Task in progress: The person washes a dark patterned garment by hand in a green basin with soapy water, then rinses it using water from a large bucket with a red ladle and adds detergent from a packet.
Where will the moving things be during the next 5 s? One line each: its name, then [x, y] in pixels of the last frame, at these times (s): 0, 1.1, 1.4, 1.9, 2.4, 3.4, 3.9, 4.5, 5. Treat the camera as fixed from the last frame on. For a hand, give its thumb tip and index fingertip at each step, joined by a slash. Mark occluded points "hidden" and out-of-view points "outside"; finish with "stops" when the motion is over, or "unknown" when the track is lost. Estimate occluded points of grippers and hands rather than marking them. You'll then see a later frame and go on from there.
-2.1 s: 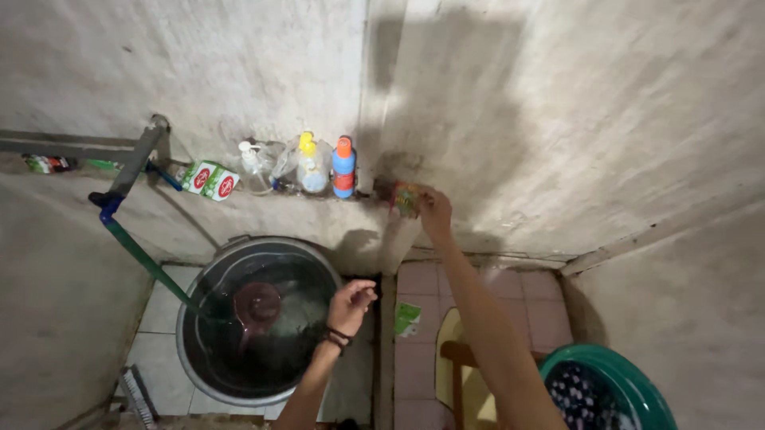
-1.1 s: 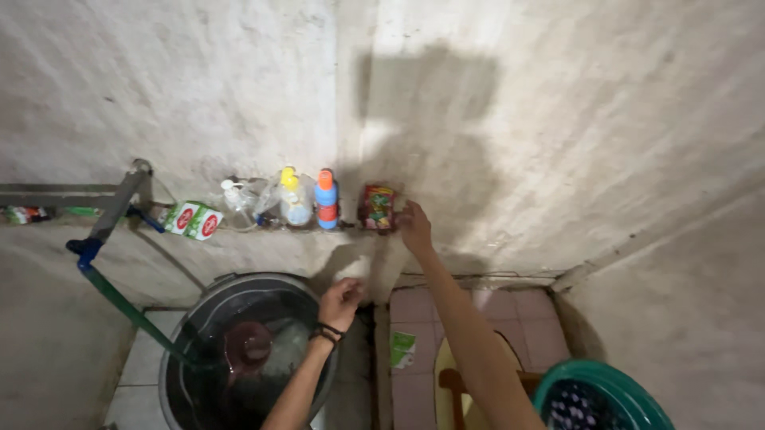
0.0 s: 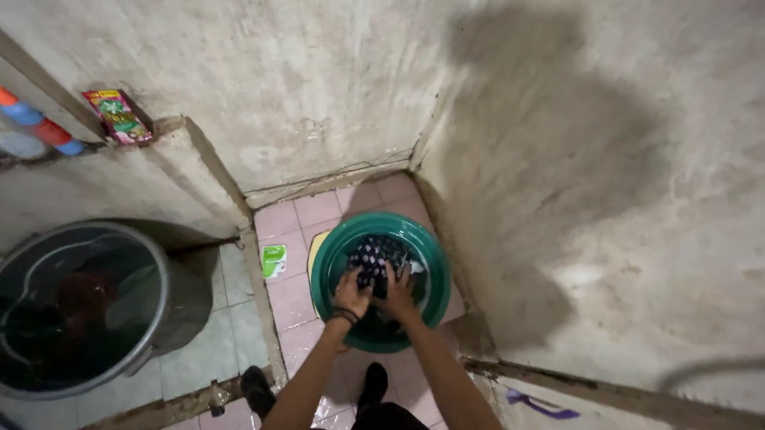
dark patterned garment: [377, 263] [379, 285] [376, 287] [385, 279] [384, 300] [381, 278] [383, 320] [384, 274] [391, 280]
left hand: [370, 288]/[359, 268] [362, 281]/[356, 270] [354, 290]/[354, 269] [382, 284]/[371, 264] [370, 298]/[364, 289] [368, 284]/[363, 262] [379, 313]/[372, 303] [370, 269]/[363, 256] [379, 280]/[371, 272]
right hand: [367, 295]/[389, 258] [386, 282]/[400, 281] [378, 283]/[392, 278] [384, 295]/[400, 281] [392, 285]/[398, 293] [383, 275]/[396, 256] [383, 291]/[394, 272] [384, 263]/[397, 264] [397, 275]/[412, 268]

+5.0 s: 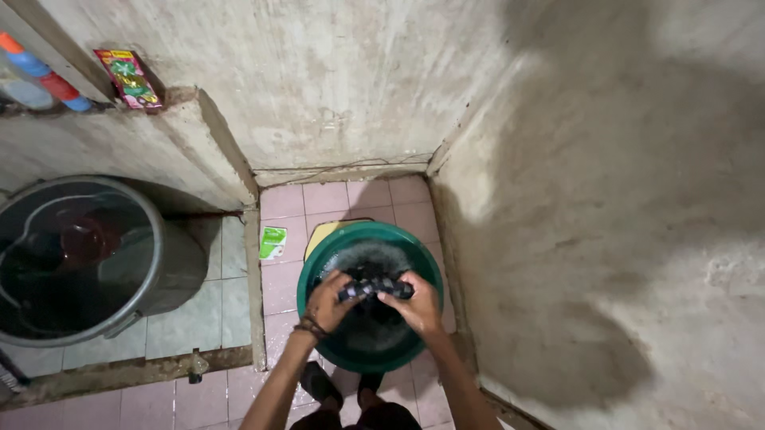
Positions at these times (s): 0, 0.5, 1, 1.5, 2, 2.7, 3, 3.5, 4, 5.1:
dark patterned garment: [373, 296] [368, 312] [366, 302] [372, 284] [365, 284] [370, 288] [375, 297] [371, 297] [365, 290] [368, 285]
left hand: [361, 293]/[354, 283] [369, 298]/[355, 286] [357, 292]/[343, 280] [360, 299]/[353, 268] [362, 287]/[355, 283] [366, 301]/[351, 288] [366, 291]/[358, 289] [354, 297]/[350, 280] [359, 321]/[355, 295] [353, 268]/[343, 257]
right hand: [381, 293]/[397, 288] [377, 293]/[398, 269] [381, 288]/[389, 281] [392, 288]/[409, 279] [371, 285]/[379, 272] [375, 290]/[390, 272] [376, 296]/[386, 288] [365, 312]/[384, 294] [361, 301]/[383, 278] [380, 281]/[393, 267]

